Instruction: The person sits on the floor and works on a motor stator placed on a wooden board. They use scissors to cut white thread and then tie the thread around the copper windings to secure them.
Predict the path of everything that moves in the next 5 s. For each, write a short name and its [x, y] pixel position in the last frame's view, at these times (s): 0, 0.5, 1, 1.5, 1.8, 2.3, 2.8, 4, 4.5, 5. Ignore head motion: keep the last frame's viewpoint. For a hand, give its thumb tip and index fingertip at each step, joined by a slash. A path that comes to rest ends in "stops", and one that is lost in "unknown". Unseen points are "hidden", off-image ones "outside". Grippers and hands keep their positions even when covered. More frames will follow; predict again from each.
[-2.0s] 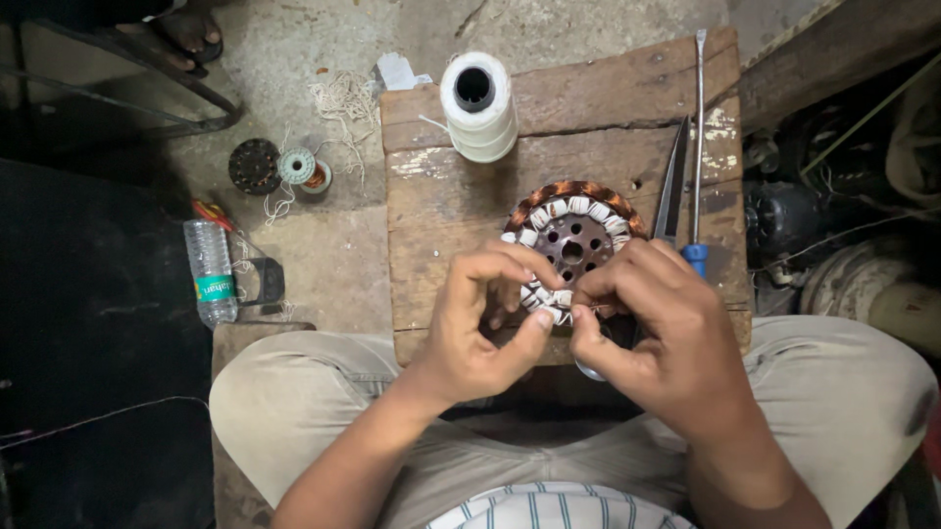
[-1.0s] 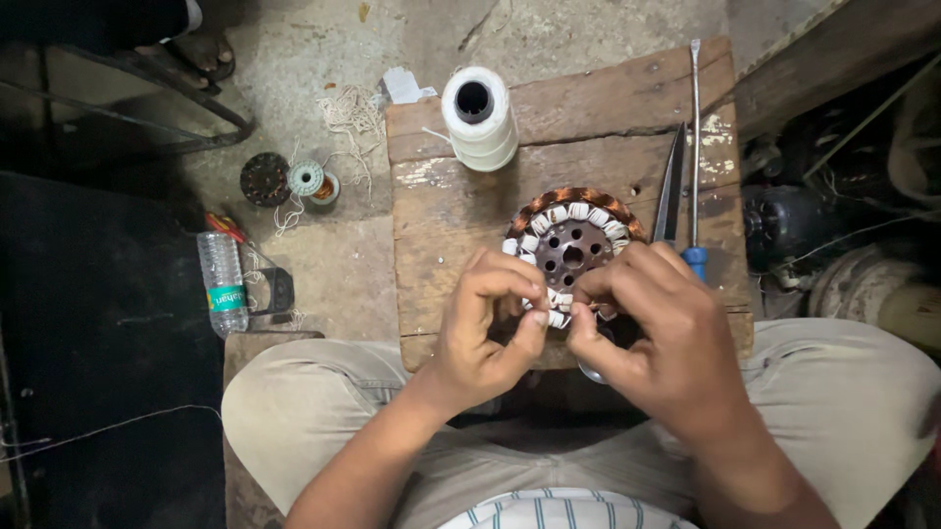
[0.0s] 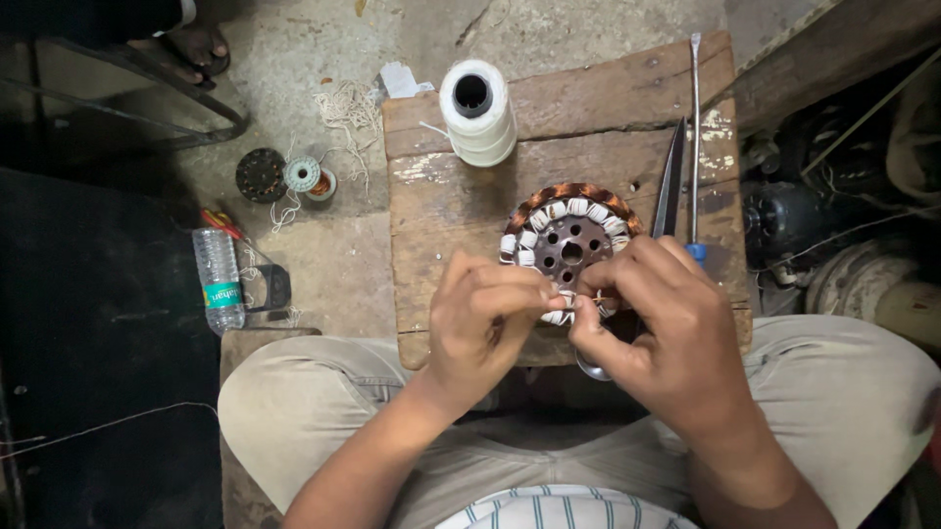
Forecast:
short piece of white thread: [566, 297] [571, 299] [543, 290] [541, 284] [539, 287] [544, 294] [541, 299] [521, 284] [536, 292] [559, 329]
left hand: [551, 300]/[531, 296] [544, 313]/[517, 263] [549, 293]/[519, 260] [543, 290]/[503, 258] [543, 287]/[502, 261] [547, 295]/[489, 284] [550, 304]/[493, 280] [494, 288]/[489, 264] [530, 310]/[530, 297] [553, 353]/[545, 343]
right hand: [580, 307]/[596, 286] [581, 304]/[594, 283] [582, 301]/[594, 283] [584, 295]/[595, 277] [582, 295]/[592, 280] [581, 297]/[595, 283] [586, 297]/[596, 280] [565, 321]/[588, 306] [567, 310]/[589, 295] [565, 312]/[589, 305]

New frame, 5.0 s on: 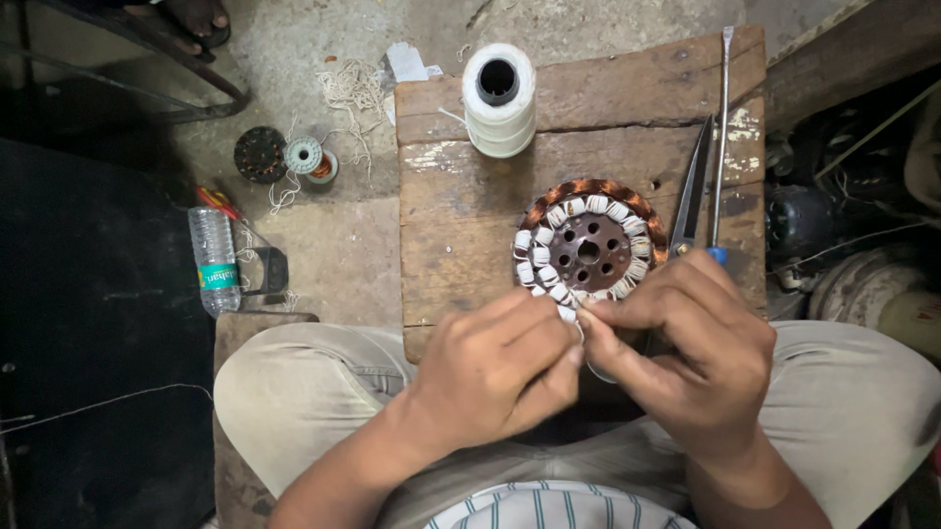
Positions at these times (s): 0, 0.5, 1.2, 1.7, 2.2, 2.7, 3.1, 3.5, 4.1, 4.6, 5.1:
thin copper lead wire: hidden hidden [553, 303] [563, 314] [557, 328] [557, 328] [561, 324] [555, 330] [550, 343] [550, 331] [544, 332]
left hand: [572, 354]/[563, 344] [321, 223]/[210, 190] [539, 308]/[537, 297] [546, 318]/[544, 294] [540, 328]/[540, 310] [539, 329]/[540, 315] [544, 331]/[544, 311] [543, 331]/[539, 318] [539, 347]/[535, 326] [533, 332]/[532, 312] [533, 336]/[530, 315]
right hand: [586, 312]/[612, 306] [615, 281]/[628, 260] [567, 317]/[574, 293] [572, 321]/[579, 300] [571, 342]/[575, 325] [574, 339]/[575, 330] [571, 340]/[579, 324] [556, 341]/[579, 328] [564, 358]/[567, 338] [562, 349]/[565, 327] [557, 350]/[563, 328]

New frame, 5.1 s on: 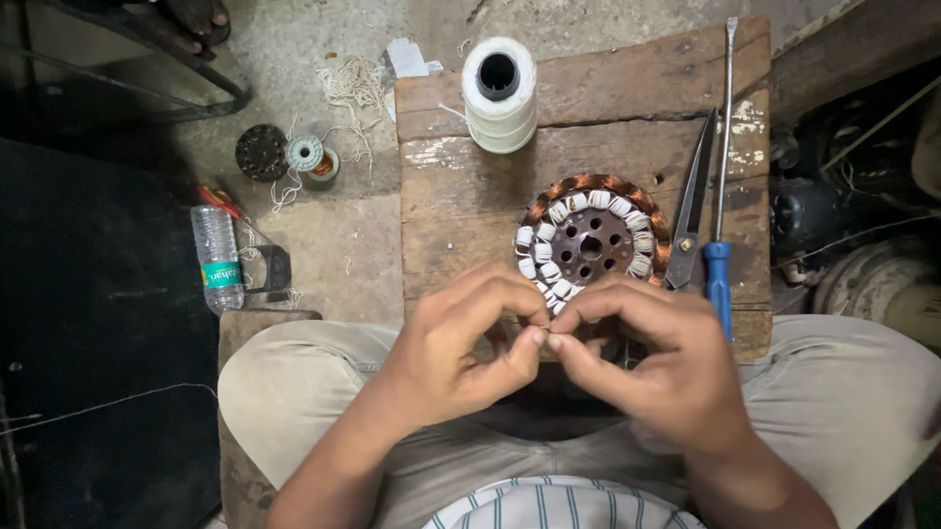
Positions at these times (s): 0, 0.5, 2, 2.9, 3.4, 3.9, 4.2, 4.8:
thin copper lead wire: [547, 331] [544, 314] [528, 306] [534, 305] [529, 317] stops
left hand: [536, 334]/[533, 313] [538, 325]/[524, 313] [517, 298]/[504, 299] [527, 305]/[517, 293] [515, 328]/[510, 306] [515, 314]/[507, 299] [516, 313]/[512, 299] [430, 232]/[432, 235]
right hand: [560, 349]/[566, 326] [546, 317]/[564, 304] [538, 309]/[555, 299] [545, 317]/[550, 298] [553, 338]/[548, 325] [555, 323]/[556, 311] stops

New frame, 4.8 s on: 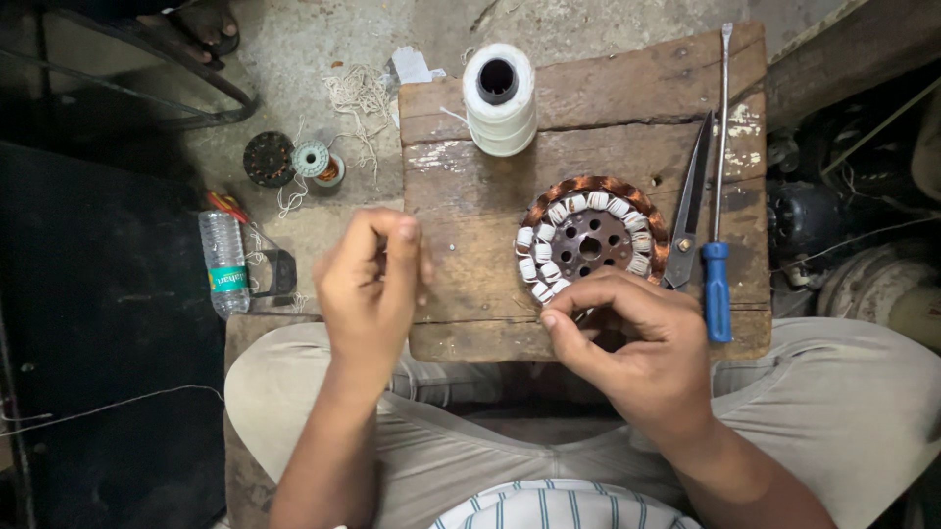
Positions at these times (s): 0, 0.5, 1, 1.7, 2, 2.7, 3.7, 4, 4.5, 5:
thin copper lead wire: [532, 313] [530, 309] [531, 313] [522, 316] [525, 316] [520, 320] [530, 317] [531, 307] [573, 289] hidden
left hand: [429, 232]/[430, 235] [502, 305]/[512, 291] [499, 306]/[510, 298] [478, 309]/[473, 290] [484, 305]/[474, 286] [507, 313]/[461, 309] [516, 318]/[515, 299] [516, 310]/[512, 299] [468, 235]/[450, 229] [470, 183]/[423, 133]
right hand: [551, 321]/[554, 310] [551, 321]/[554, 310] [550, 325]/[550, 313] [549, 329]/[548, 320] [554, 327]/[557, 319] [544, 336]/[547, 325] [548, 324]/[549, 310] [540, 320]/[550, 303] [588, 302]/[591, 280] [679, 240]/[683, 223]

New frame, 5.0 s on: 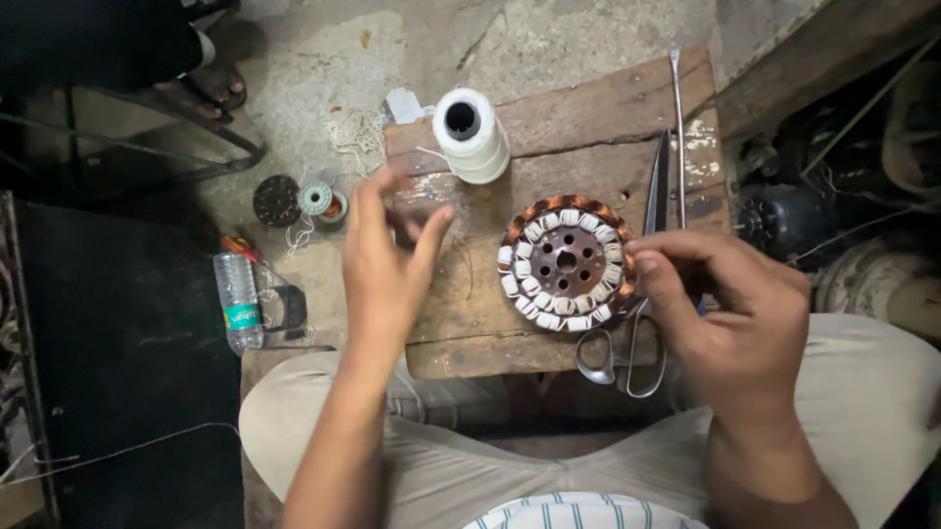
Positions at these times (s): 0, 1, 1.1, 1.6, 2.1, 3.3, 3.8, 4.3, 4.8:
long strand of white thread: [431, 151] [406, 126] [438, 132] [506, 265] [292, 267] [515, 340] [472, 263] [484, 255] [449, 270]
left hand: [453, 212]/[409, 170] [402, 157]/[395, 158] [430, 168]/[419, 170] [479, 287]/[468, 290] [279, 368]/[280, 349] [542, 524]/[554, 509] [416, 210]/[455, 184] [466, 251]/[476, 165] [407, 212]/[422, 137]
right hand: [641, 254]/[643, 238] [595, 282]/[600, 270] [590, 286]/[594, 273] [567, 306]/[571, 270] [541, 338]/[543, 266] [534, 374]/[493, 333] [540, 436]/[495, 370] [507, 431]/[470, 368] [506, 432]/[474, 387]

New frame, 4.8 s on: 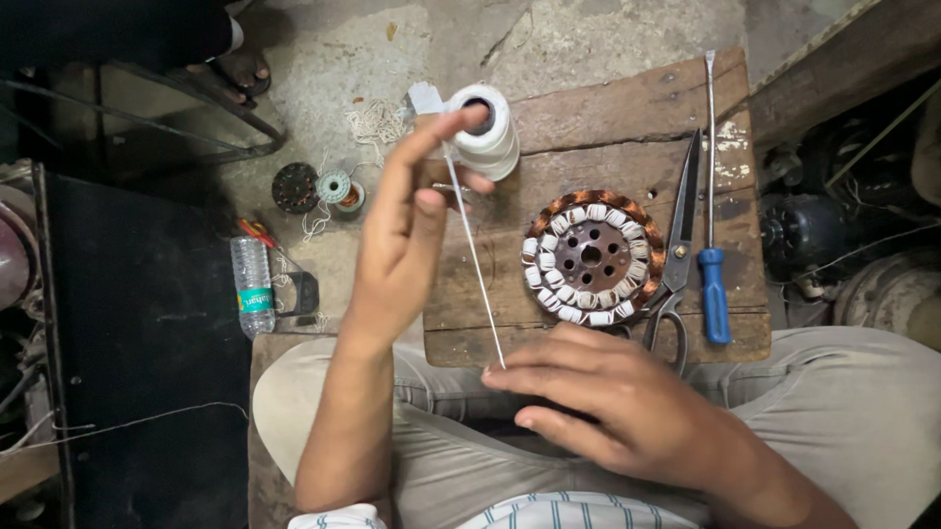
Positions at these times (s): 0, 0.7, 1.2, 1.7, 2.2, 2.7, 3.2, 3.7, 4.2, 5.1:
long strand of white thread: [475, 257] [458, 253] [480, 277] [515, 265] [537, 297] [461, 238] [438, 275] [386, 252] [432, 274] [448, 242]
left hand: [437, 197]/[452, 123] [434, 167]/[419, 103] [488, 181]/[485, 122] [512, 443]/[550, 363] [464, 383]/[526, 252] [384, 136]/[406, 74] [281, 251]/[381, 192] [197, 211]/[258, 100] [323, 251]/[377, 105] [381, 286]/[432, 131]
right hand: [525, 424]/[494, 378] [516, 421]/[493, 391] [510, 433]/[497, 409] [542, 367]/[544, 308] [547, 395]/[546, 410] [519, 395]/[520, 396] [520, 401]/[534, 396] [544, 427]/[544, 423] [533, 457]/[528, 444] [505, 359]/[501, 336]

